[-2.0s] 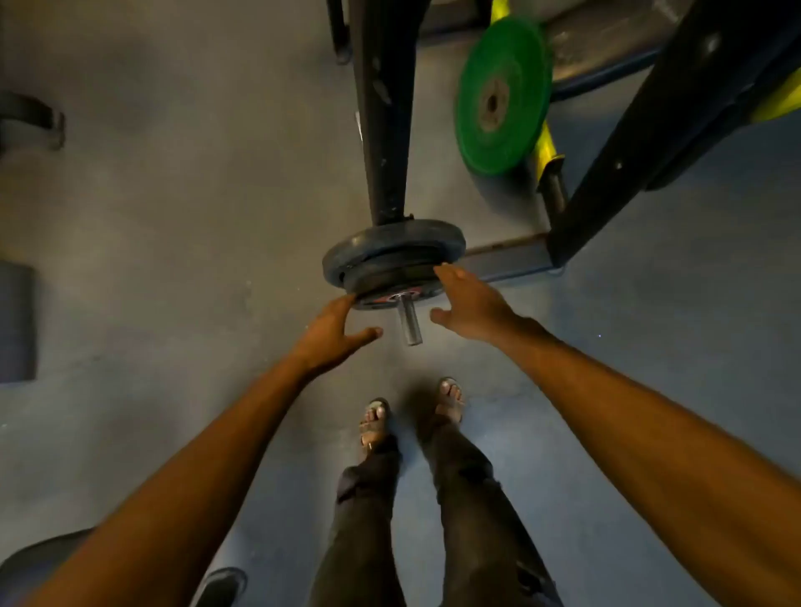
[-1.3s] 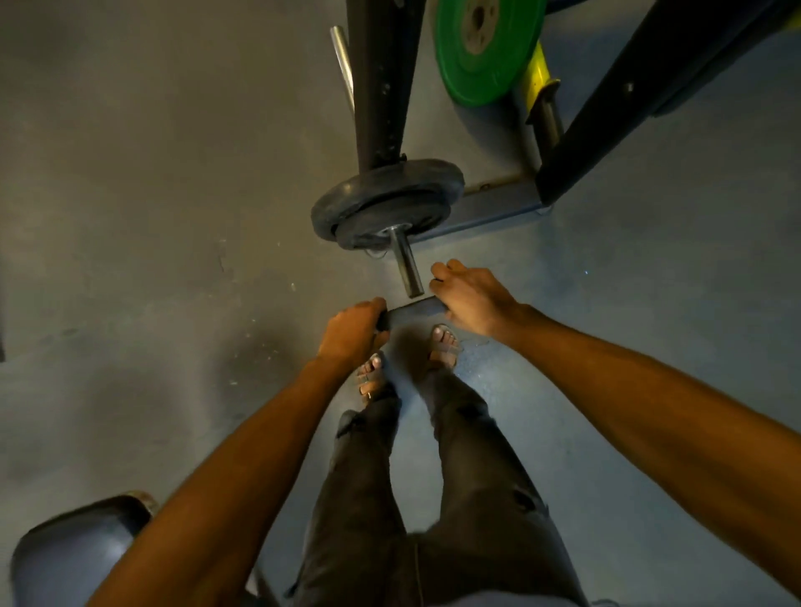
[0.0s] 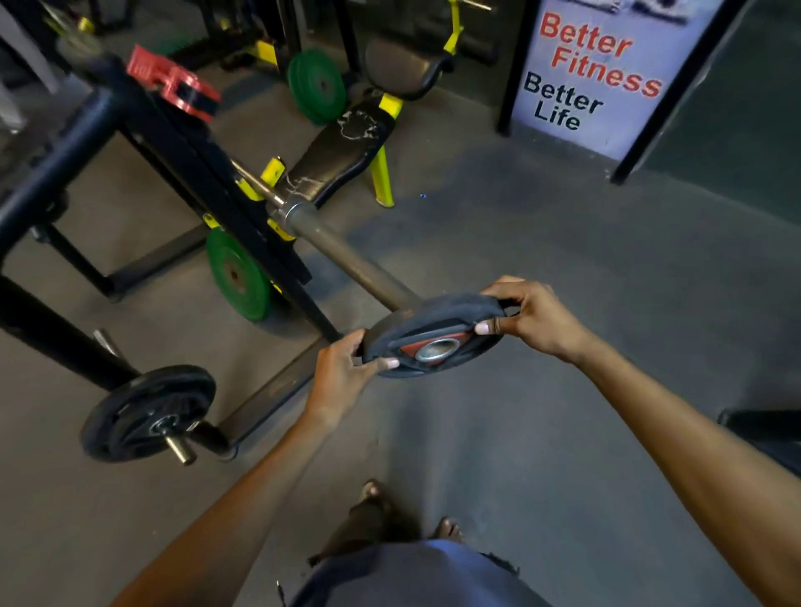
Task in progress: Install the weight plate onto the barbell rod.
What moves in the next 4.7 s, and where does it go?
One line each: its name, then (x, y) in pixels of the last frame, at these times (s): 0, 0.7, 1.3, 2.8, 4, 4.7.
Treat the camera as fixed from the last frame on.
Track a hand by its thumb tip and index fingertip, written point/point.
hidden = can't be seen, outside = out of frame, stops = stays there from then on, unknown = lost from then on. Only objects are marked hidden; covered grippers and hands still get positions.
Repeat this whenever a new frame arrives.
black weight plate with red label: (436, 338) (440, 327) (352, 264) (295, 211) stops
plain black weight plate: (158, 417) (158, 417) (158, 417) (158, 417) (199, 481) (345, 389)
left hand: (399, 360)/(383, 347) (409, 357)/(392, 347) (335, 277)/(312, 292) (140, 432)/(130, 447) (169, 496)/(169, 488) (315, 409)/(283, 396)
right hand: (476, 333)/(475, 313) (471, 299)/(467, 287) (381, 232)/(390, 205) (171, 405)/(173, 388) (203, 464)/(200, 458) (347, 369)/(355, 343)

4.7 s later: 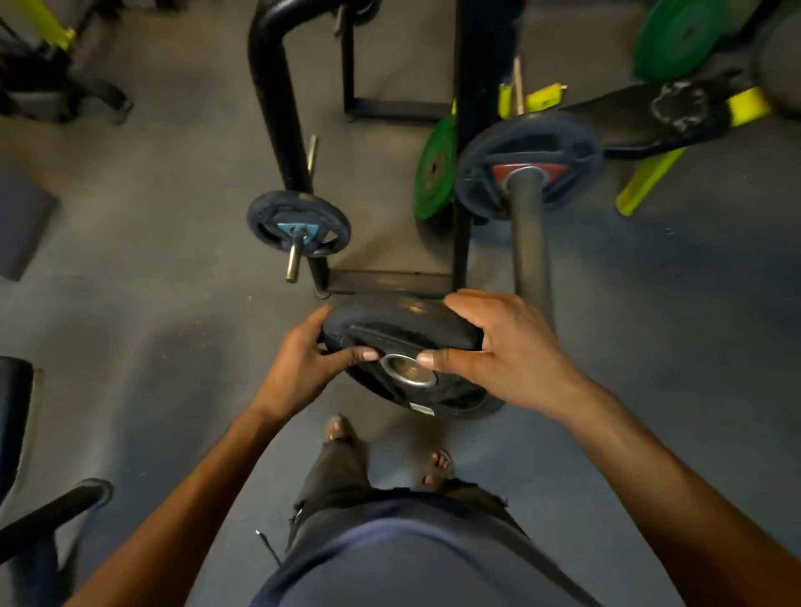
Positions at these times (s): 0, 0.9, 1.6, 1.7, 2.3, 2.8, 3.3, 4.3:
plain black weight plate: (411, 359) (548, 374) (543, 283) (545, 275) (536, 178) (544, 166) (484, 166) hidden
left hand: (372, 352)/(362, 315) (513, 391)/(488, 357) (514, 264)/(514, 279) (511, 239)/(518, 258) (521, 127)/(515, 173) (433, 218)/(428, 228) (210, 217)/(199, 202) outside
right hand: (420, 357)/(450, 340) (591, 392)/(610, 369) (599, 276)/(590, 291) (608, 261)/(592, 274) (583, 157)/(601, 183) (508, 204)/(525, 179) (247, 197)/(266, 174) outside

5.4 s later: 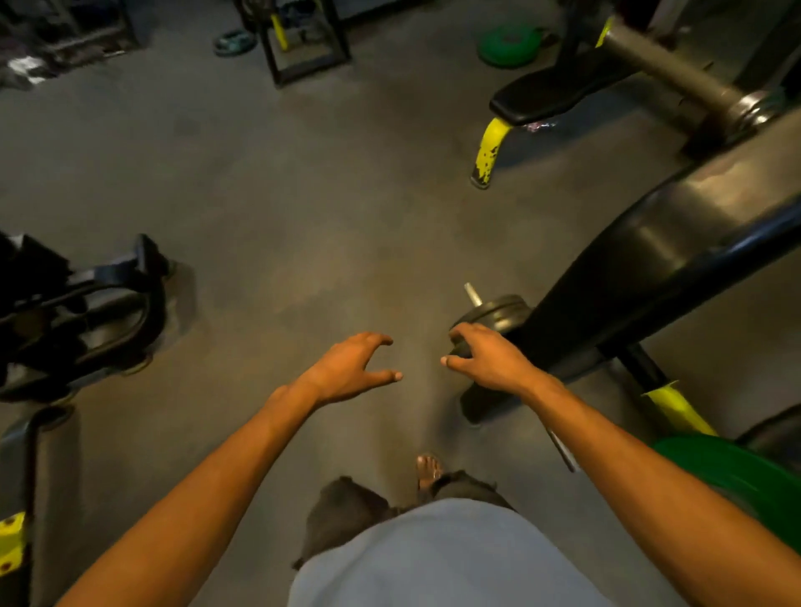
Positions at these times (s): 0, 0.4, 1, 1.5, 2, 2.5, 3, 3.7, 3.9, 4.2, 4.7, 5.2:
plain black weight plate: (486, 308) (486, 308) (486, 308) (494, 311) (489, 316) (475, 303) (480, 195) (562, 52) (587, 46) (610, 52) (626, 64) (630, 82)
left hand: (400, 376)/(388, 339) (440, 270)/(445, 252) (479, 251)/(496, 254) (490, 277)/(521, 293) (503, 283)/(515, 297) (488, 277)/(488, 285) (486, 160)/(492, 160) (565, 7)/outside outside (624, 2)/outside (647, 8)/(662, 4) (656, 7)/(646, 49)
right hand: (441, 362)/(453, 341) (466, 284)/(482, 278) (475, 272)/(483, 279) (478, 297)/(484, 316) (458, 297)/(473, 310) (457, 291)/(467, 302) (469, 177)/(480, 190) (554, 10)/(563, 21) outside/(590, 10) (607, 2)/(617, 9) (624, 2)/(629, 9) (615, 5)/(603, 33)

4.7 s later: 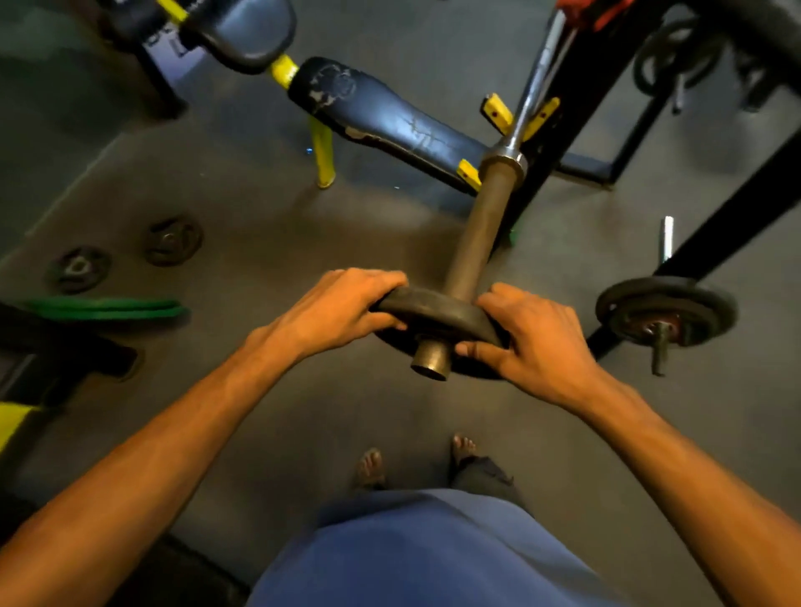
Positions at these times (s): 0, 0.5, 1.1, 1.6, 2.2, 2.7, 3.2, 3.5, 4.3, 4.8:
plain black weight plate: (441, 329) (453, 312) (493, 197) (500, 176) stops
black weight plate with red label: (662, 322) (662, 322) (662, 322) (662, 322) (662, 322) (667, 319) (645, 342) (638, 367) (549, 429) (434, 394)
left hand: (405, 325)/(395, 303) (385, 317)/(393, 321) (460, 164)/(464, 197) (474, 176)/(467, 182) (687, 294)/(670, 275) (707, 325)/(691, 300) (664, 336)/(668, 318) (655, 355)/(660, 343) (560, 445)/(558, 423) (411, 416)/(409, 369)
right hand: (459, 347)/(480, 327) (488, 352)/(487, 362) (531, 175)/(520, 212) (539, 186)/(535, 203) (698, 290)/(706, 291) (725, 329)/(731, 319) (713, 339)/(710, 324) (699, 362)/(693, 353) (617, 444)/(617, 428) (471, 437)/(486, 412)

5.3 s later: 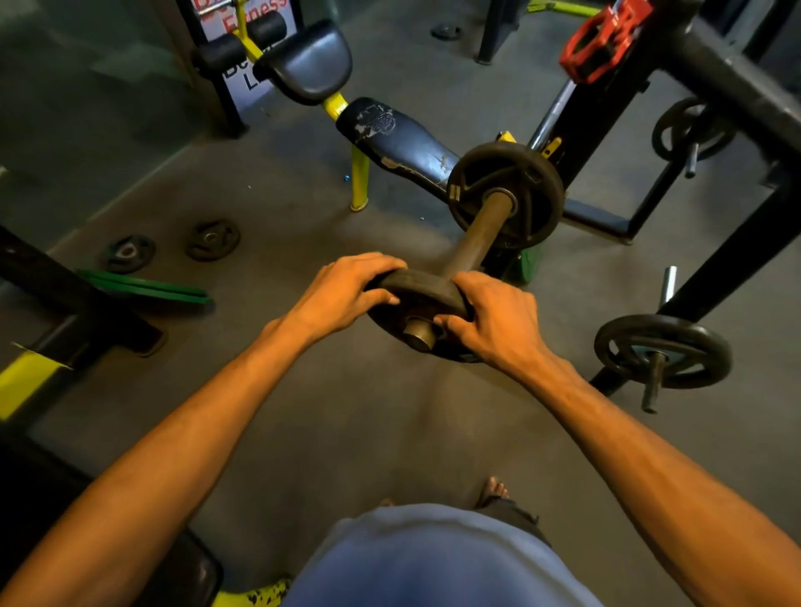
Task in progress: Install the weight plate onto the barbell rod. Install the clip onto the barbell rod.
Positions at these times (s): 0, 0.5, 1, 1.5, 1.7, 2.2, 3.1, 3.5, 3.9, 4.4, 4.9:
black weight plate with red label: (424, 317) (444, 291) (473, 245) (497, 202) stops
red barbell collar clip: (603, 41) (603, 41) (603, 41) (603, 41) (603, 41) (603, 41) (545, 60) (455, 202) (418, 324) (414, 350) (451, 285)
left hand: (396, 300)/(404, 267) (414, 267)/(390, 262) (454, 206)/(451, 225) (487, 154)/(476, 189) (484, 163)/(449, 167) (573, 47)/(547, 52) (522, 50)/(528, 48) (431, 192)/(446, 178) (394, 329)/(401, 293) (387, 368)/(390, 327) (413, 292)/(419, 288)
right hand: (439, 319)/(453, 302) (481, 299)/(510, 300) (506, 227)/(510, 249) (530, 179)/(537, 207) (540, 196)/(561, 217) (603, 52)/(639, 45) (541, 51)/(594, 5) (468, 209)/(487, 156) (429, 343)/(446, 267) (424, 372)/(424, 312) (461, 305)/(480, 289)

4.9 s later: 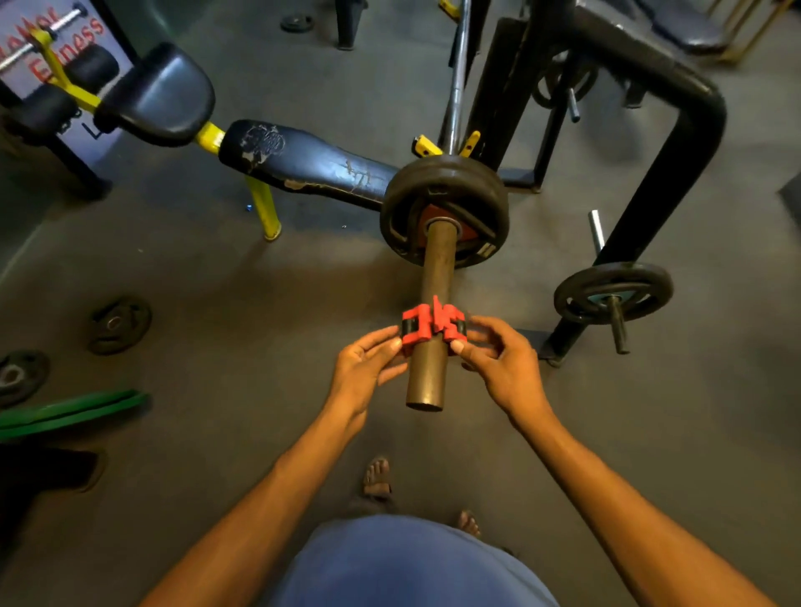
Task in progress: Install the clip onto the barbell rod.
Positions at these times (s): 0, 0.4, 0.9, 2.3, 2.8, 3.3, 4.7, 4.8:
red barbell collar clip: (433, 325) (442, 245) (446, 230) (494, 233) hidden hidden hidden hidden
left hand: (395, 345)/(397, 335) (419, 264)/(422, 264) (427, 246)/(428, 244) (749, 333)/(739, 313) outside outside outside outside
right hand: (453, 346)/(464, 320) (455, 266)/(451, 268) (473, 224)/(457, 242) (784, 336)/(782, 344) outside outside outside outside

